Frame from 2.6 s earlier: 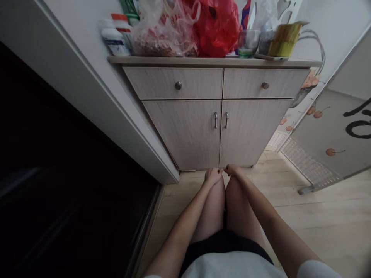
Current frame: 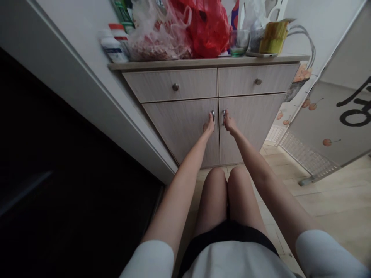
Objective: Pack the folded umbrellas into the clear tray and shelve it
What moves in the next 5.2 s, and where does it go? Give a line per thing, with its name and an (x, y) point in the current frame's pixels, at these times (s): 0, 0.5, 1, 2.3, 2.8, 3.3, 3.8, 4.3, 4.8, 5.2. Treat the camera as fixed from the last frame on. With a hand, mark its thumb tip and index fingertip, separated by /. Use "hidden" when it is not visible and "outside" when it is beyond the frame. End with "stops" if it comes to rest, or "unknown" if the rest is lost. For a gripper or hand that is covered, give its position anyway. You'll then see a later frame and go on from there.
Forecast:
left wooden cabinet door: (185, 133) (185, 133) (185, 133) (174, 149) (149, 162) (135, 164) (129, 163) (124, 161) stops
right wooden cabinet door: (248, 129) (248, 129) (248, 129) (266, 141) (285, 142) (301, 144) (303, 144) (305, 139) stops

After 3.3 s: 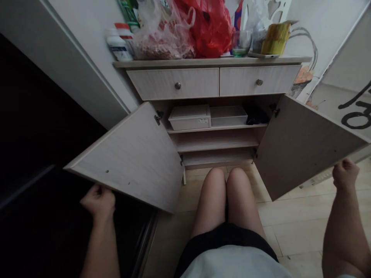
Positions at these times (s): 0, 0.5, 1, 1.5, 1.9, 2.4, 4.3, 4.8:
left wooden cabinet door: (136, 161) (130, 160) (125, 157) stops
clear plastic tray: (228, 116) (228, 116) (228, 116) (228, 115) (234, 117) (226, 150) (225, 153) (225, 154)
black patterned folded umbrella: hidden hidden hidden hidden hidden hidden (243, 115) (230, 128)
left hand: (106, 185)/(107, 186) (101, 185)/(87, 181) (214, 120)/(214, 121) (213, 118)/(213, 121) (215, 123)/(216, 126) (206, 158)/(207, 160) (202, 151)/(206, 156) (203, 151)/(206, 153)
right hand: (334, 157)/(331, 161) outside (249, 118)/(248, 117) (247, 115)/(246, 116) (256, 122)/(256, 122) (249, 154)/(248, 156) (242, 125)/(249, 116) (240, 133)/(237, 127)

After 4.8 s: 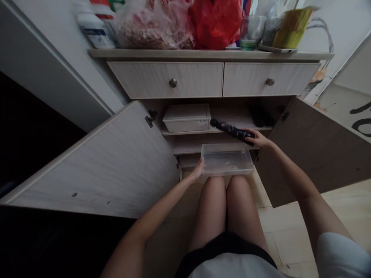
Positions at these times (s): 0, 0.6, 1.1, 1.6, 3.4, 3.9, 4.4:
black patterned folded umbrella: (233, 131) (223, 152) stops
blue patterned folded umbrella: (257, 117) (257, 117) (257, 117) (259, 115) (225, 161) stops
navy folded umbrella: (267, 117) (267, 117) (267, 117) (267, 117) (267, 117) (264, 113) (255, 126)
right hand: (244, 138)/(241, 130) (239, 153)/(230, 147) (236, 149)/(234, 141) (256, 121)/(258, 119) (239, 165)/(232, 157) (261, 123)/(265, 118) unknown

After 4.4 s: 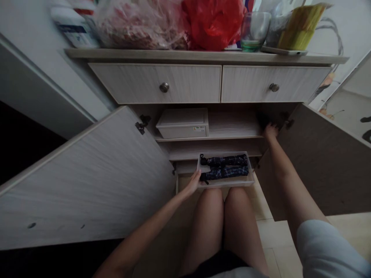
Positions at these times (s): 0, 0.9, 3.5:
navy folded umbrella: (257, 136) (230, 179) (228, 179)

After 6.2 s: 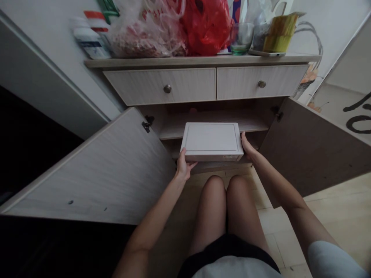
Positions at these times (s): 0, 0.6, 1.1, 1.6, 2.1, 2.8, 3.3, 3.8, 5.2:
white box cover: (212, 141) (212, 141) (219, 125) (218, 123) (217, 120) (215, 116) stops
right hand: (242, 131)/(228, 136) (235, 147)/(233, 139) (240, 126)/(238, 130) (235, 126)/(239, 120) (225, 135)/(226, 123) (222, 125)/(223, 116) (220, 121)/(222, 113) (219, 119)/(221, 112) (346, 168)/(348, 170)

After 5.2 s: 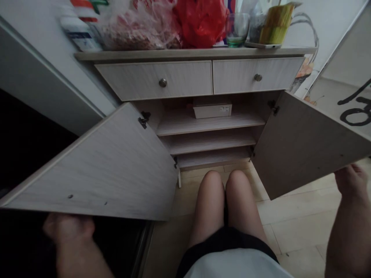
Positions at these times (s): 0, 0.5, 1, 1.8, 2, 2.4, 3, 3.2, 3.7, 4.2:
left wooden cabinet door: (103, 168) (127, 167) (161, 155) (181, 140) (181, 138) (179, 135) stops
right wooden cabinet door: (304, 144) (300, 144) (278, 141) (249, 132) (247, 130) stops
left hand: (72, 187)/(74, 194) (106, 193)/(100, 203) (164, 174)/(160, 174) (206, 135)/(205, 136) (208, 131)/(208, 131) (210, 124)/(210, 124) (211, 120)/(210, 121) (211, 120)/(210, 120) (205, 124)/(205, 114) (202, 129)/(201, 118)
right hand: (338, 158)/(340, 160) (323, 161)/(324, 166) (292, 161)/(290, 159) (230, 132)/(231, 133) (225, 127)/(226, 129) (220, 121)/(221, 123) (218, 117)/(220, 120) (218, 117)/(220, 119) (224, 125)/(226, 109) (227, 131)/(227, 113)

